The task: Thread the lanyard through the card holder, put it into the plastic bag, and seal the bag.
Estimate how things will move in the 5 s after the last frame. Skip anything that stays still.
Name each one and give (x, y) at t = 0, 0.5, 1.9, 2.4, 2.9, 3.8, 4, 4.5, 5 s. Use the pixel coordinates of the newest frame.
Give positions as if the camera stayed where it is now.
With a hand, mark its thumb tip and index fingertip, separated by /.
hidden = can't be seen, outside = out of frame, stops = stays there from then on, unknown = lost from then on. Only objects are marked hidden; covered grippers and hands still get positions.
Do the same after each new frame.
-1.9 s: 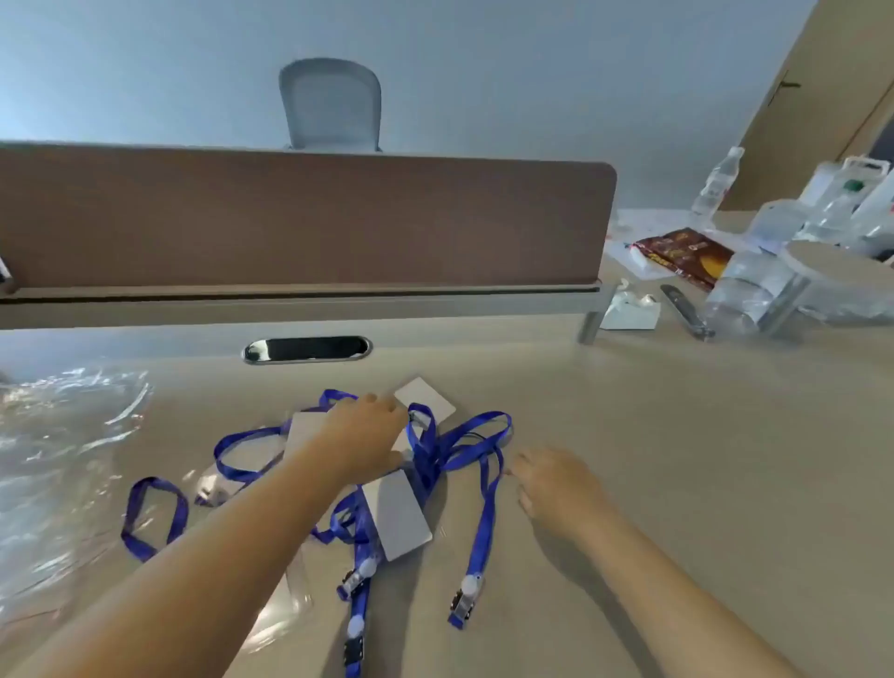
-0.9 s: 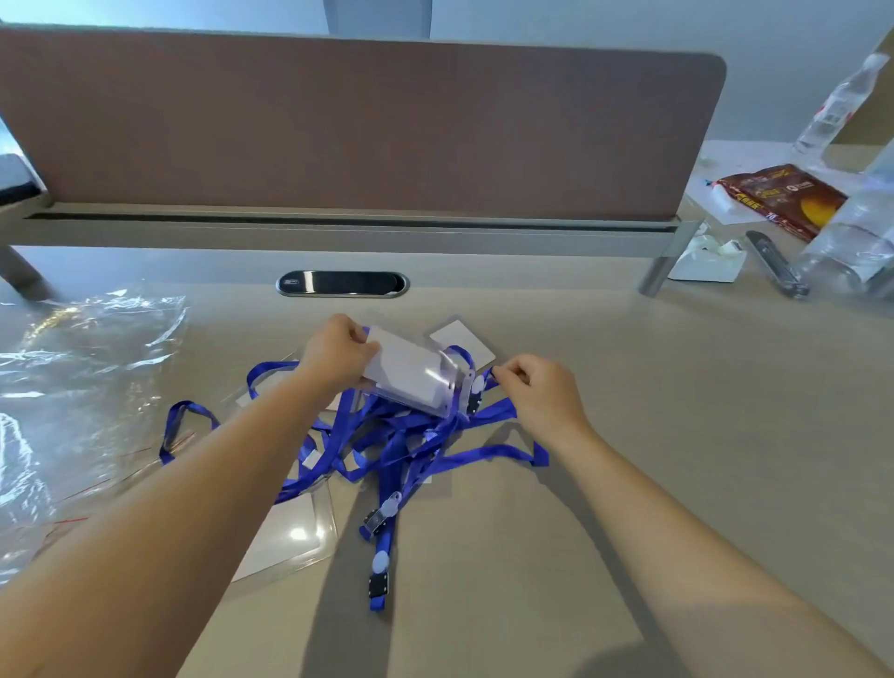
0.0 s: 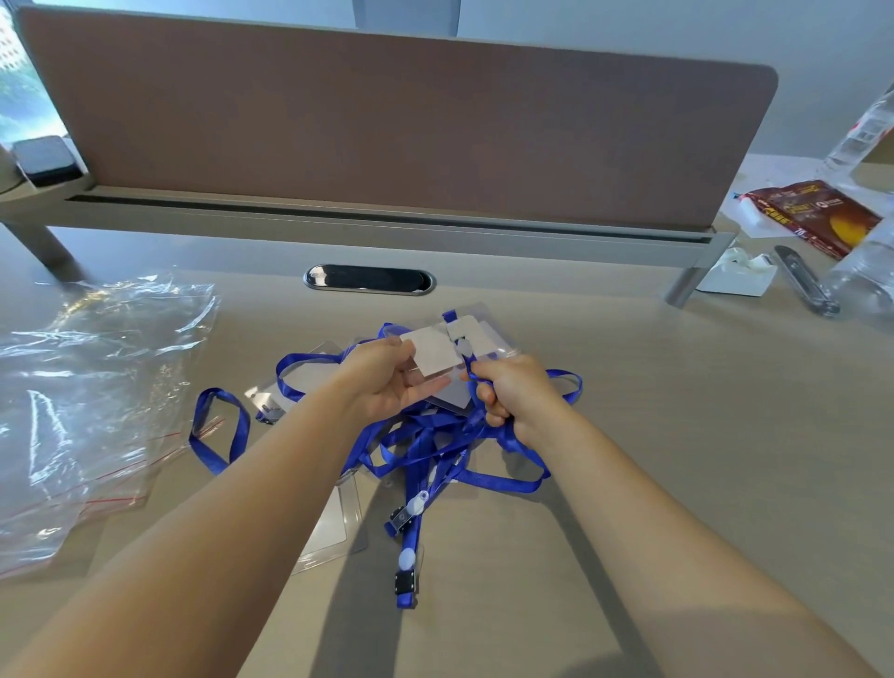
clear card holder with white card: (444, 347) (443, 325) (305, 256) (288, 411) (165, 306) (82, 447) (34, 517) outside outside
blue lanyard with clip: (510, 445) (490, 421) (339, 319) (292, 389) (193, 290) (132, 431) (95, 489) (57, 477) (53, 481)
left hand: (417, 349)/(423, 347) (422, 327)/(426, 329) (269, 255)/(276, 269) (290, 369)/(262, 363) (201, 291)/(177, 290) (41, 401)/(66, 440) outside outside/(3, 483) outside
right hand: (469, 370)/(458, 379) (448, 366)/(441, 382) (356, 341)/(344, 364) (340, 342)/(363, 352) (193, 293)/(198, 298) (174, 413)/(156, 407) (129, 456)/(121, 438) (91, 441)/(87, 425) (86, 446)/(83, 428)

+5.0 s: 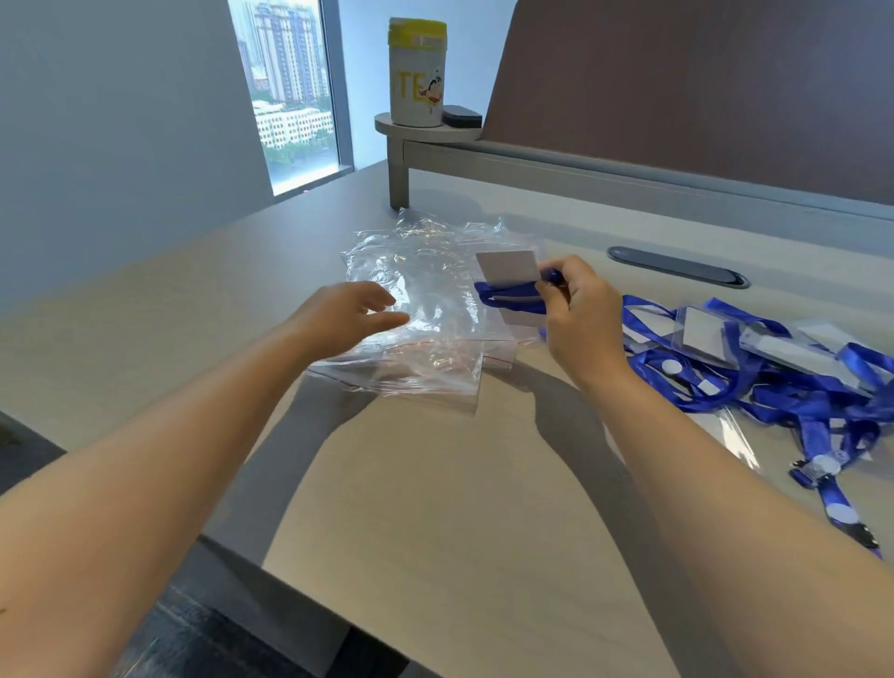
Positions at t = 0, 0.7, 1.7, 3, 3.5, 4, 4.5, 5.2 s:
clear card holder with white card: (513, 284) (438, 290) (451, 233) (476, 267) (412, 346) (400, 368) (383, 379) (376, 375)
blue lanyard with clip: (513, 295) (438, 304) (446, 250) (484, 275) (412, 338) (401, 351) (387, 361) (382, 359)
clear zip bag with red seal line: (412, 319) (408, 315) (410, 302) (398, 285) (406, 301) (389, 310) (385, 324) (385, 321)
left hand: (407, 317)/(394, 298) (371, 300)/(375, 303) (383, 314)/(378, 316) (387, 186)/(399, 202) (412, 185)/(421, 184) (368, 213)/(376, 213) (346, 225)/(353, 228) (351, 225)/(354, 223)
right hand: (548, 273)/(535, 263) (487, 282)/(466, 267) (500, 234)/(484, 217) (512, 217)/(486, 212) (435, 217)/(443, 216) (395, 236)/(400, 227) (359, 244)/(364, 235) (349, 240)/(354, 250)

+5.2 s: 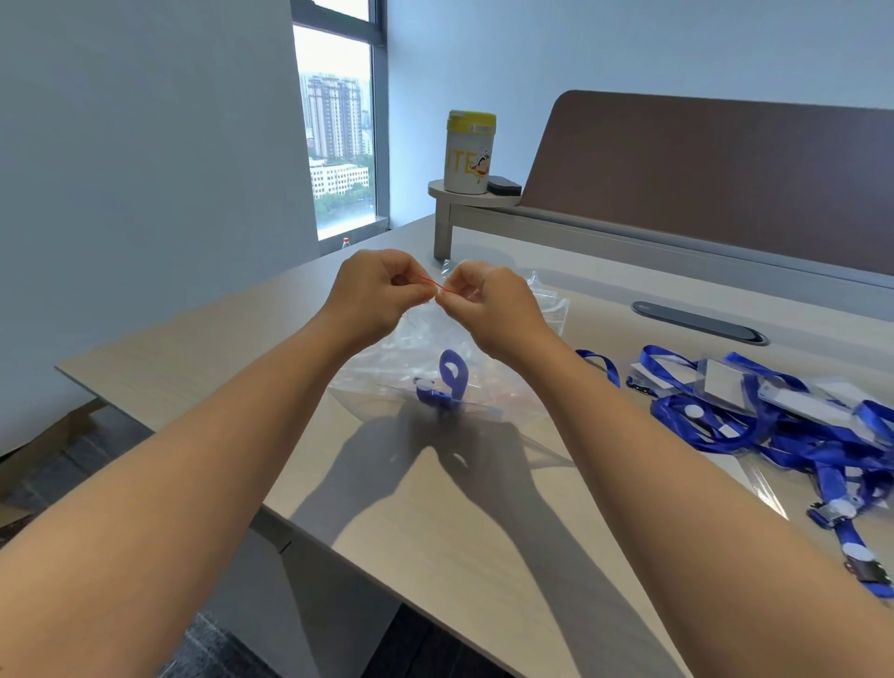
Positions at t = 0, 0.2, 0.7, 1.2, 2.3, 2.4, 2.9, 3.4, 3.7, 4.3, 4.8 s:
clear card holder with white card: (441, 396) (434, 388) (438, 392) (423, 409) (464, 371) (538, 360) outside outside outside outside outside
blue lanyard with clip: (447, 383) (442, 377) (448, 382) (434, 400) (477, 359) (554, 350) outside outside outside outside outside
clear zip bag with red seal line: (436, 356) (435, 349) (452, 357) (432, 381) (455, 410) (524, 369) outside outside outside outside outside
clear card holder with white card: (733, 472) (733, 472) (733, 472) (733, 472) (733, 472) (733, 472) (818, 508) outside outside outside outside
blue lanyard with clip: (859, 482) (859, 482) (859, 482) (859, 482) (859, 482) (859, 482) (859, 482) (859, 482) (859, 482) (859, 482) (867, 504)
left hand: (432, 276)/(432, 274) (407, 266)/(406, 262) (386, 274)/(382, 271) (360, 331)/(363, 335) (401, 358)/(377, 335) (448, 347)/(422, 320) (697, 487)/(677, 438) (756, 443)/(725, 427) (884, 418)/(872, 419) outside (783, 393)/(774, 390)
right hand: (431, 287)/(432, 295) (460, 306)/(460, 310) (534, 349)/(535, 355) (571, 379)/(532, 372) (500, 372)/(505, 366) (572, 358)/(578, 351) outside outside outside outside outside/(866, 475)

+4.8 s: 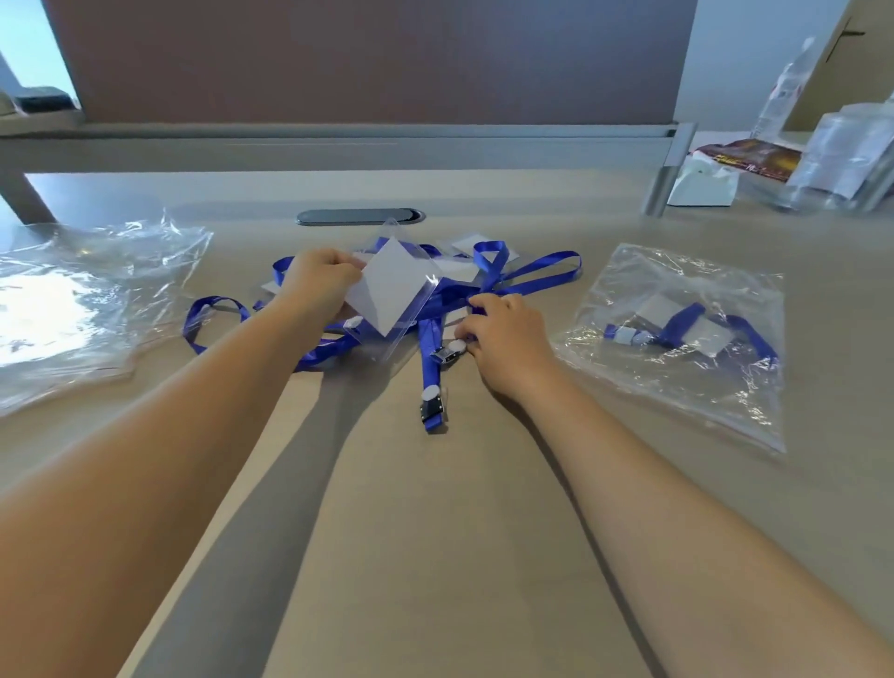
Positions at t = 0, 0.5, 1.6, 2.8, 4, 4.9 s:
clear card holder with white card: (390, 285) (373, 236) (308, 137) (130, 143) hidden outside
blue lanyard with clip: (458, 340) (463, 268) (433, 274) (327, 227) (133, 262) (54, 271)
left hand: (354, 267)/(360, 265) (360, 257)/(374, 253) (319, 183)/(314, 188) (241, 171)/(243, 186) (94, 217)/(55, 242) outside
right hand: (469, 332)/(455, 315) (465, 243)/(453, 264) (417, 270)/(415, 292) (342, 253)/(326, 290) (80, 216)/(94, 210) (43, 255)/(27, 254)

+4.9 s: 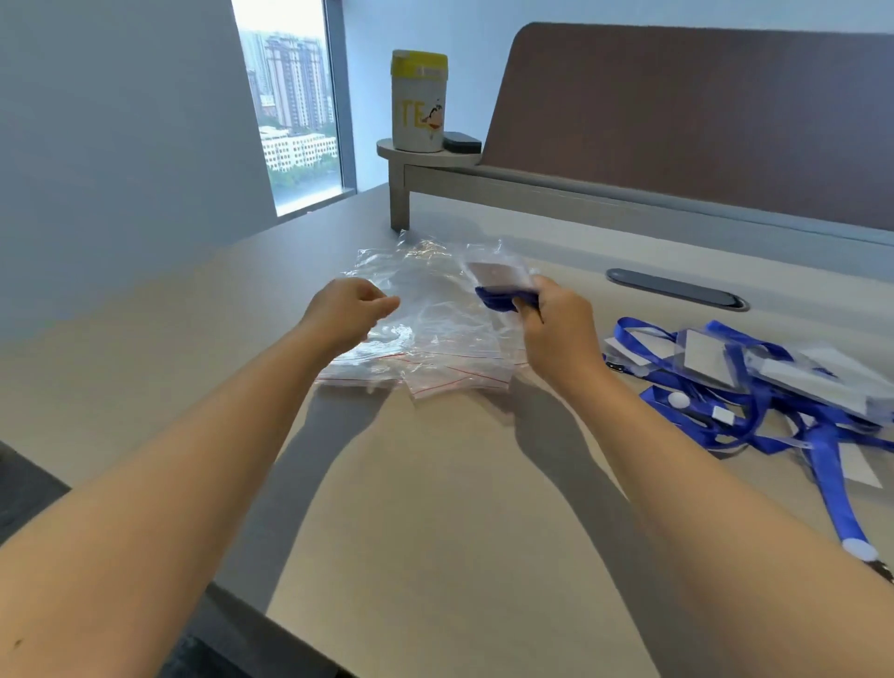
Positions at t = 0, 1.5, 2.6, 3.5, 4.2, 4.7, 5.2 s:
clear card holder with white card: (500, 284) (485, 252) (423, 350) (354, 412) (359, 427) (364, 424) (374, 419)
blue lanyard with clip: (504, 298) (489, 268) (422, 350) (357, 411) (363, 425) (365, 422) (376, 417)
clear zip bag with red seal line: (416, 315) (399, 310) (391, 329) (370, 327) (375, 342) (375, 339) (391, 333)
left hand: (398, 297)/(389, 310) (396, 278)/(419, 239) (372, 183)/(373, 190) (333, 143)/(336, 153) (350, 175)/(357, 183) (323, 181)/(323, 192) (299, 175)/(300, 186)
right hand: (525, 289)/(502, 282) (506, 247)/(494, 228) (420, 208)/(443, 220) (370, 170)/(369, 179) (351, 193)/(355, 202) (402, 236)/(400, 240) (527, 296)/(518, 302)

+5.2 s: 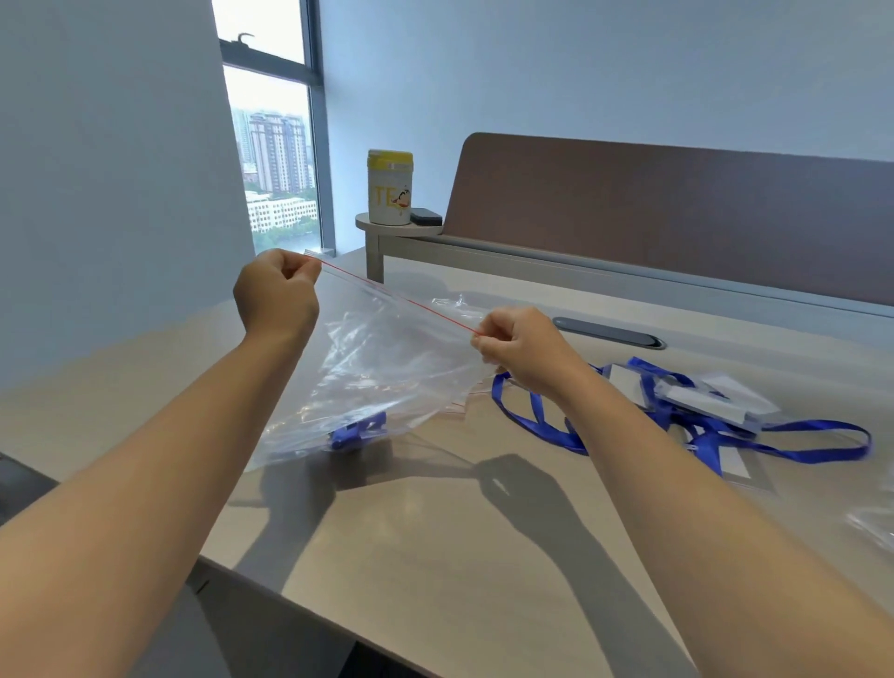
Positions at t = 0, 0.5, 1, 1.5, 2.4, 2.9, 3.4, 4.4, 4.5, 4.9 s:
clear card holder with white card: (356, 432) (342, 473) (343, 488) (354, 451) outside outside outside outside stops
blue lanyard with clip: (358, 431) (344, 471) (335, 488) (354, 444) outside outside outside outside stops
clear zip bag with red seal line: (370, 370) (343, 421) (372, 590) (375, 548) outside outside outside outside stops
clear card holder with white card: (705, 404) (705, 404) (705, 404) (705, 404) (687, 397) (686, 402) (685, 398) (582, 398) (587, 384) (645, 322)
blue lanyard with clip: (708, 445) (708, 445) (708, 445) (708, 445) (708, 445) (708, 445) (708, 445) (724, 443) (734, 428) (755, 427)
left hand: (304, 250)/(302, 256) (313, 309)/(304, 318) (304, 466)/(267, 462) (313, 437)/(308, 427) (725, 401)/(702, 383) (762, 430)/(740, 397) (749, 390)/(744, 391) (585, 359)/(598, 368) (580, 357)/(589, 359) (665, 352)/(675, 337)
right hand: (472, 334)/(467, 340) (511, 375)/(480, 373) (436, 461)/(450, 462) (388, 458)/(399, 457) outside outside outside (724, 456)/(713, 462) (740, 416)/(724, 429) (762, 312)/(743, 329)

